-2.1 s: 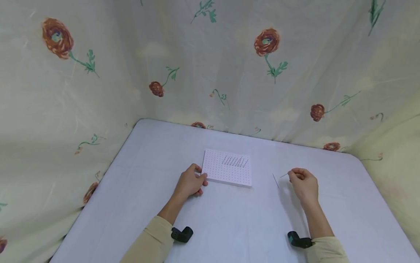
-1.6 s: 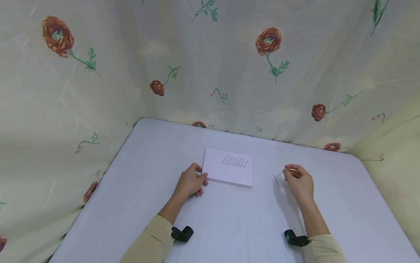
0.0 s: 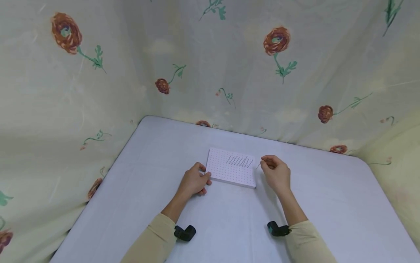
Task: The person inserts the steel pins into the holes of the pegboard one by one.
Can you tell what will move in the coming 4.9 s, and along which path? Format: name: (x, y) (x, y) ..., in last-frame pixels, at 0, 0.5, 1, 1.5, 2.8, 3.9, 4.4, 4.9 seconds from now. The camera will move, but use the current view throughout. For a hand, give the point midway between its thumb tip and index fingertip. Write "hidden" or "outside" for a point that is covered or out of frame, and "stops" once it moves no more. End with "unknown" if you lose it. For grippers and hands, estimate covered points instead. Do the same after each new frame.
right hand: (263, 158) (259, 159) (258, 159) (256, 160) (261, 165) (284, 179) (286, 187) (285, 189)

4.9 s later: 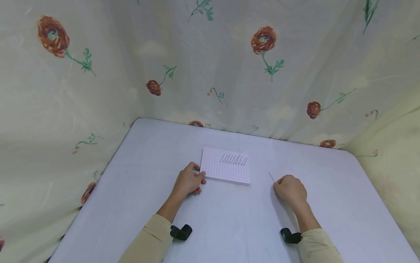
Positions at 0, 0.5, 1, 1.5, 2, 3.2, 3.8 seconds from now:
thin steel pin: (272, 178) (271, 177) (275, 174) (271, 170) (270, 171) (267, 168) (259, 164)
right hand: (278, 184) (278, 185) (280, 178) (277, 170) (277, 167) (271, 159) (262, 156)

